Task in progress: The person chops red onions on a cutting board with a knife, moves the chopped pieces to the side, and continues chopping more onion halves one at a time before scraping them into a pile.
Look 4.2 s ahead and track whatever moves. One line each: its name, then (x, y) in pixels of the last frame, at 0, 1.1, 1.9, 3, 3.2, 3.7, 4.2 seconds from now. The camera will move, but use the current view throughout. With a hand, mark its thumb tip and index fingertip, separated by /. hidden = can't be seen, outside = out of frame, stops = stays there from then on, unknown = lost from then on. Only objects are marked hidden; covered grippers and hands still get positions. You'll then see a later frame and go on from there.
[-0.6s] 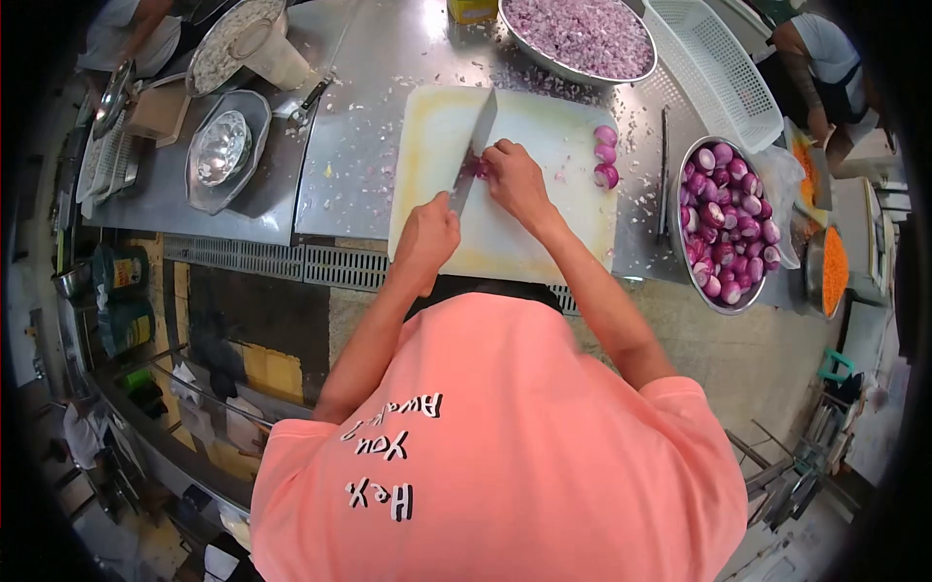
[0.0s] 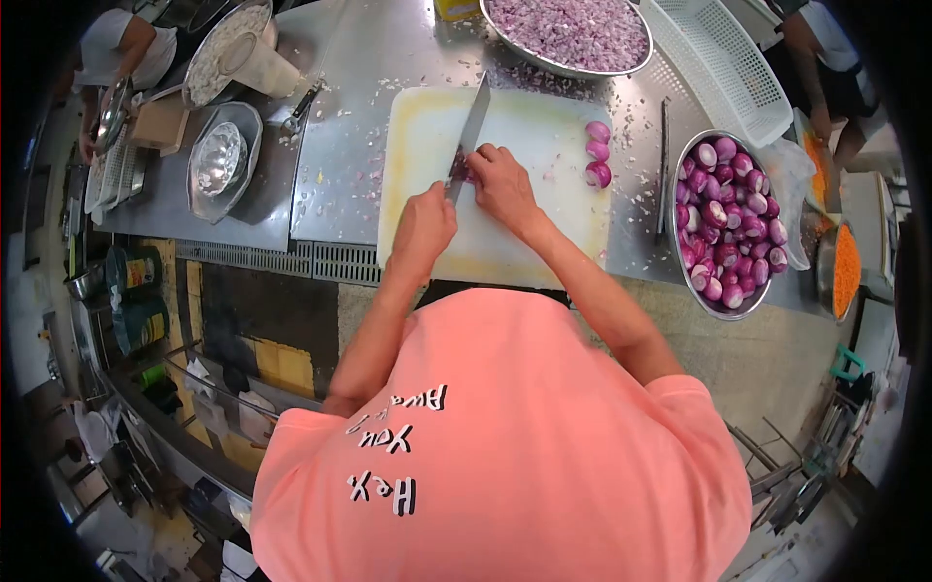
chef's knife: (469, 138) (480, 137) (498, 138) (486, 142) (485, 141) (479, 146) (491, 143)
left hand: (449, 197)/(438, 200) (457, 192)/(449, 195) (472, 212)/(463, 198) (465, 217)/(454, 211) (467, 208)/(456, 204) (463, 220)/(452, 207) (480, 217)/(467, 214)
right hand: (480, 170)/(473, 163) (486, 173)/(482, 164) (492, 176)/(488, 172) (489, 173)/(486, 172) (494, 176)/(488, 172) (488, 182)/(485, 177) (493, 185)/(490, 182)

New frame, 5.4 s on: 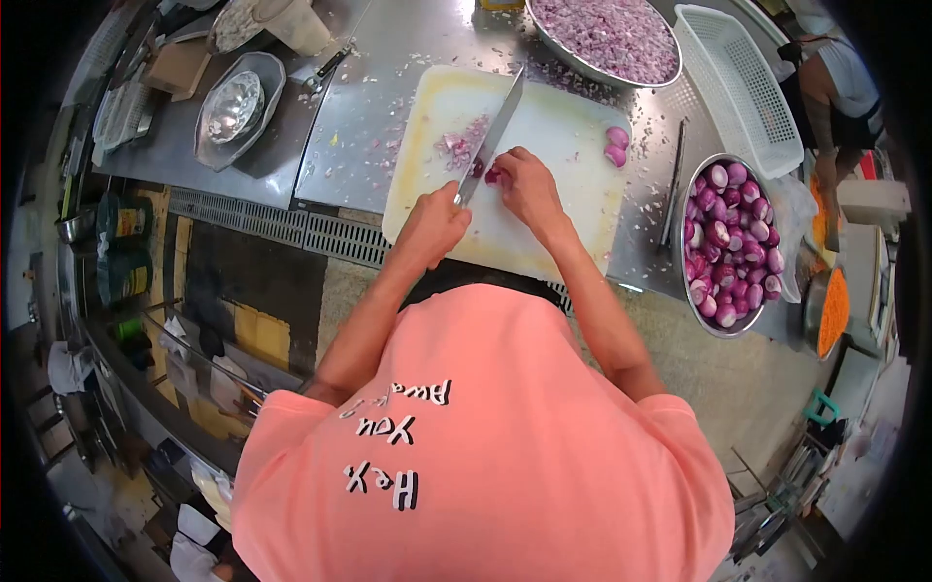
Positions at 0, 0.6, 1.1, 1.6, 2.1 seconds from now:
chef's knife: (492, 137) (496, 143) (504, 147) (515, 152) (508, 154)
left hand: (467, 208)/(458, 203) (475, 217)/(467, 212) (478, 224)/(467, 212) (484, 224)/(471, 204) (468, 227)/(460, 210)
right hand: (505, 170)/(497, 162) (511, 176)/(503, 169) (512, 180)/(507, 175) (515, 183)/(511, 179) (516, 191)/(512, 184)

